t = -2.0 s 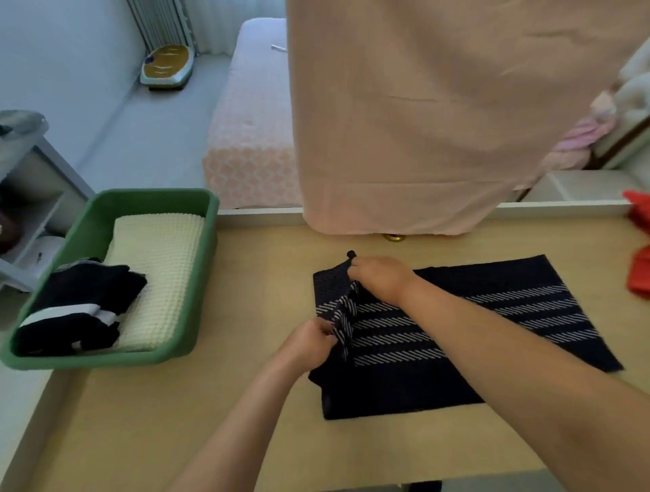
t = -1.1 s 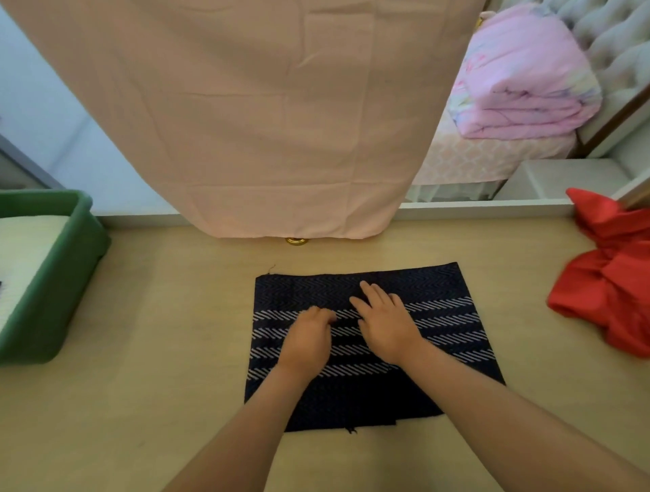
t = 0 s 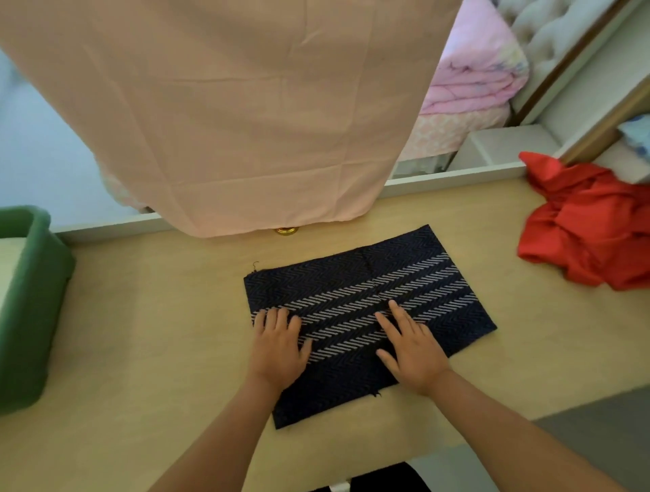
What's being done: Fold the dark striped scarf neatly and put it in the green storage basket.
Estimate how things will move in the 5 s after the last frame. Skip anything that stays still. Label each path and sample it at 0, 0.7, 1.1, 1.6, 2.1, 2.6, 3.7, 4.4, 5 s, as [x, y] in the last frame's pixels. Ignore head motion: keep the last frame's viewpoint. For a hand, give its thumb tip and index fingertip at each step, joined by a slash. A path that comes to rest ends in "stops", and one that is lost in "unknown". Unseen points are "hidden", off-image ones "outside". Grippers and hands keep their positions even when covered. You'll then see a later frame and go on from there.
dark navy scarf with white stripes: [361, 320] [361, 320] [394, 314] [389, 318] [324, 333] [313, 331] stops
left hand: [309, 338]/[293, 328] [373, 282]/[371, 256] [437, 251]/[462, 238] [416, 248]/[419, 246] [292, 276]/[307, 271] [273, 326]/[279, 298] [266, 297]/[246, 299] [299, 357]/[301, 334] [287, 430]/[287, 375]
right hand: [378, 346]/[381, 311] [444, 330]/[443, 302] [478, 303]/[484, 297] [472, 297]/[483, 302] [354, 344]/[366, 344] [325, 352]/[316, 346] [336, 305]/[332, 276] [323, 371]/[311, 336] [337, 422]/[324, 362]

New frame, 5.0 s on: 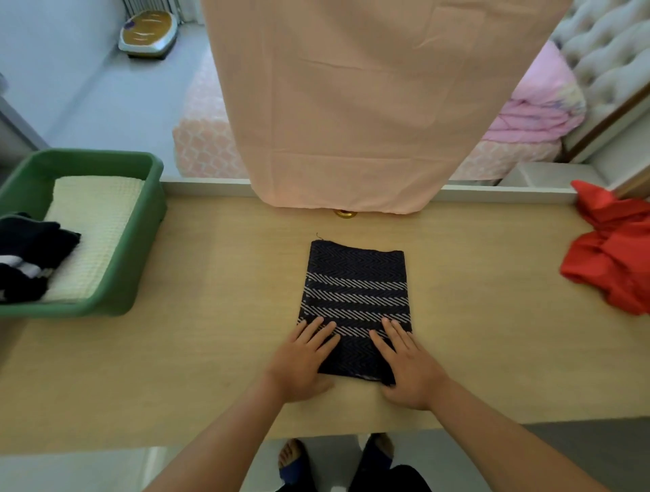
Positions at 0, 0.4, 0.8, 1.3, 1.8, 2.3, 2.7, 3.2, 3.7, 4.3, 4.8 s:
dark navy scarf with white stripes: [355, 307] [352, 313] [370, 336] [375, 324] [383, 322] [370, 317] [378, 322] [373, 327] [375, 327] [376, 312] [391, 306]
left hand: [334, 376]/[338, 332] [309, 370]/[326, 342] [334, 406]/[344, 367] [351, 282]/[336, 276] [369, 341]/[379, 296] [356, 276]/[349, 268] [374, 304]/[378, 288] [367, 338]/[359, 316] [385, 351]/[390, 328] [382, 341]/[365, 300] [404, 293]/[406, 277]
right hand: [378, 380]/[372, 326] [412, 367]/[378, 336] [424, 350]/[436, 364] [425, 300]/[430, 310] [425, 301]/[430, 285] [412, 308]/[413, 295] [423, 305]/[418, 284] [418, 332]/[404, 311] [411, 391]/[394, 352] [419, 309]/[421, 322] [420, 285]/[421, 297]

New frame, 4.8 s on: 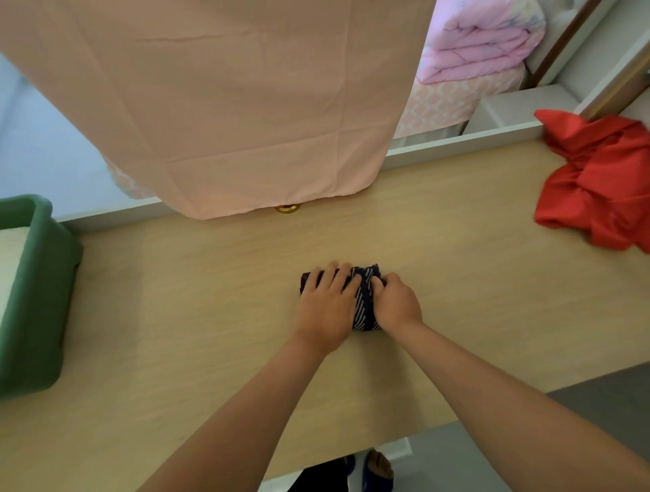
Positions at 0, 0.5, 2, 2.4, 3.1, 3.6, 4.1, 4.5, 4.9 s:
dark navy scarf with white stripes: [357, 299] [344, 311] [190, 365] [199, 366] [168, 360] [45, 304] [80, 318] [78, 315] [98, 311]
left hand: [355, 294]/[357, 272] [342, 294]/[340, 269] [94, 397]/[77, 356] [111, 372]/[104, 364] [43, 411]/[48, 367] outside outside outside outside
right hand: [378, 276]/[382, 287] [351, 296]/[351, 265] [96, 411]/[115, 353] [128, 408]/[135, 354] [91, 399]/[91, 353] outside outside outside outside

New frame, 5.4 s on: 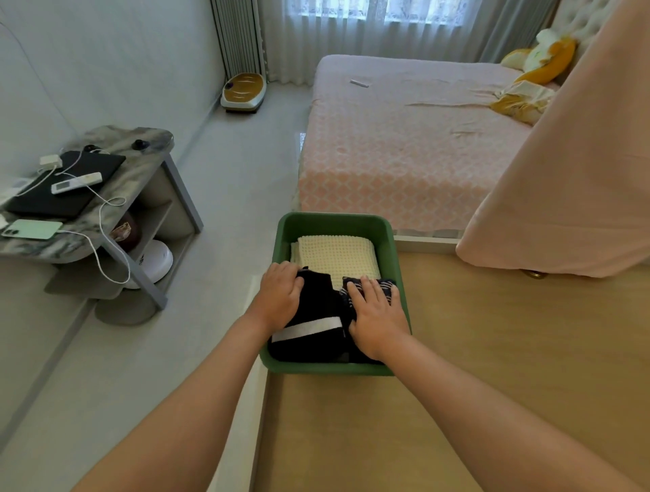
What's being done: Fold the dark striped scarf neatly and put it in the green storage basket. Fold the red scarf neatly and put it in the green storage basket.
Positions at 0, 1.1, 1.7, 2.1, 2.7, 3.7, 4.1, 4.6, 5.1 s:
left hand: [300, 275]/[303, 280] [349, 315]/[348, 291] [355, 341]/[352, 291] [346, 315]/[342, 283] [387, 302]/[384, 276] outside outside outside outside
right hand: [351, 315]/[352, 278] [358, 323]/[365, 288] [353, 349]/[356, 287] [358, 311]/[361, 279] [415, 294]/[412, 274] outside outside outside outside

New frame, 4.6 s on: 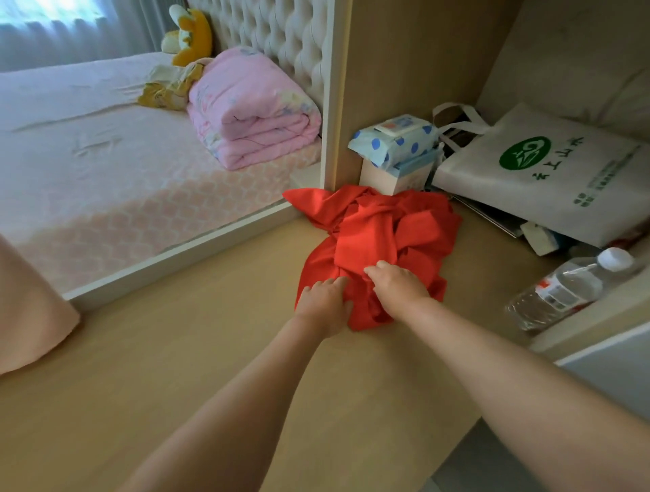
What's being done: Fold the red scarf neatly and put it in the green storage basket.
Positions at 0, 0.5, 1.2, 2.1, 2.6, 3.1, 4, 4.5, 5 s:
red fringed scarf: [364, 259] [358, 268] [198, 335] [79, 467] [49, 458] outside outside outside outside
left hand: [349, 301]/[346, 281] [333, 231]/[343, 237] [151, 253]/[176, 239] outside/[74, 424] outside outside outside outside outside
right hand: [378, 284]/[365, 269] [362, 229]/[360, 227] [185, 251]/[171, 213] [139, 477]/[130, 421] [143, 416]/[139, 418] [100, 412]/[85, 377] outside outside outside

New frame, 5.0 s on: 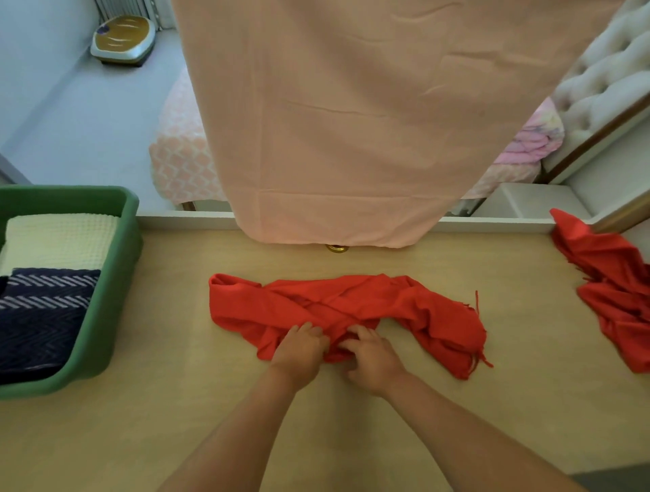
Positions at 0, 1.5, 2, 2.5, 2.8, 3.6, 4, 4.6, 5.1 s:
red fringed scarf: [343, 309] [338, 311] [362, 302] [403, 292] [414, 326] [418, 319] [445, 302] [423, 291] [381, 317]
left hand: [320, 348]/[327, 345] [293, 302]/[310, 274] [368, 334]/[370, 307] [403, 241]/[402, 247] [413, 284]/[414, 279] [360, 260]/[360, 263] [411, 284]/[404, 248] [369, 218]/[373, 225] [370, 252]/[386, 236]
right hand: [349, 371]/[338, 343] [370, 343]/[370, 326] [413, 318]/[408, 323] [464, 245]/[462, 260] [492, 282]/[498, 285] [451, 316]/[442, 314] [464, 231]/[471, 245] [466, 266]/[462, 268] [400, 258]/[408, 258]

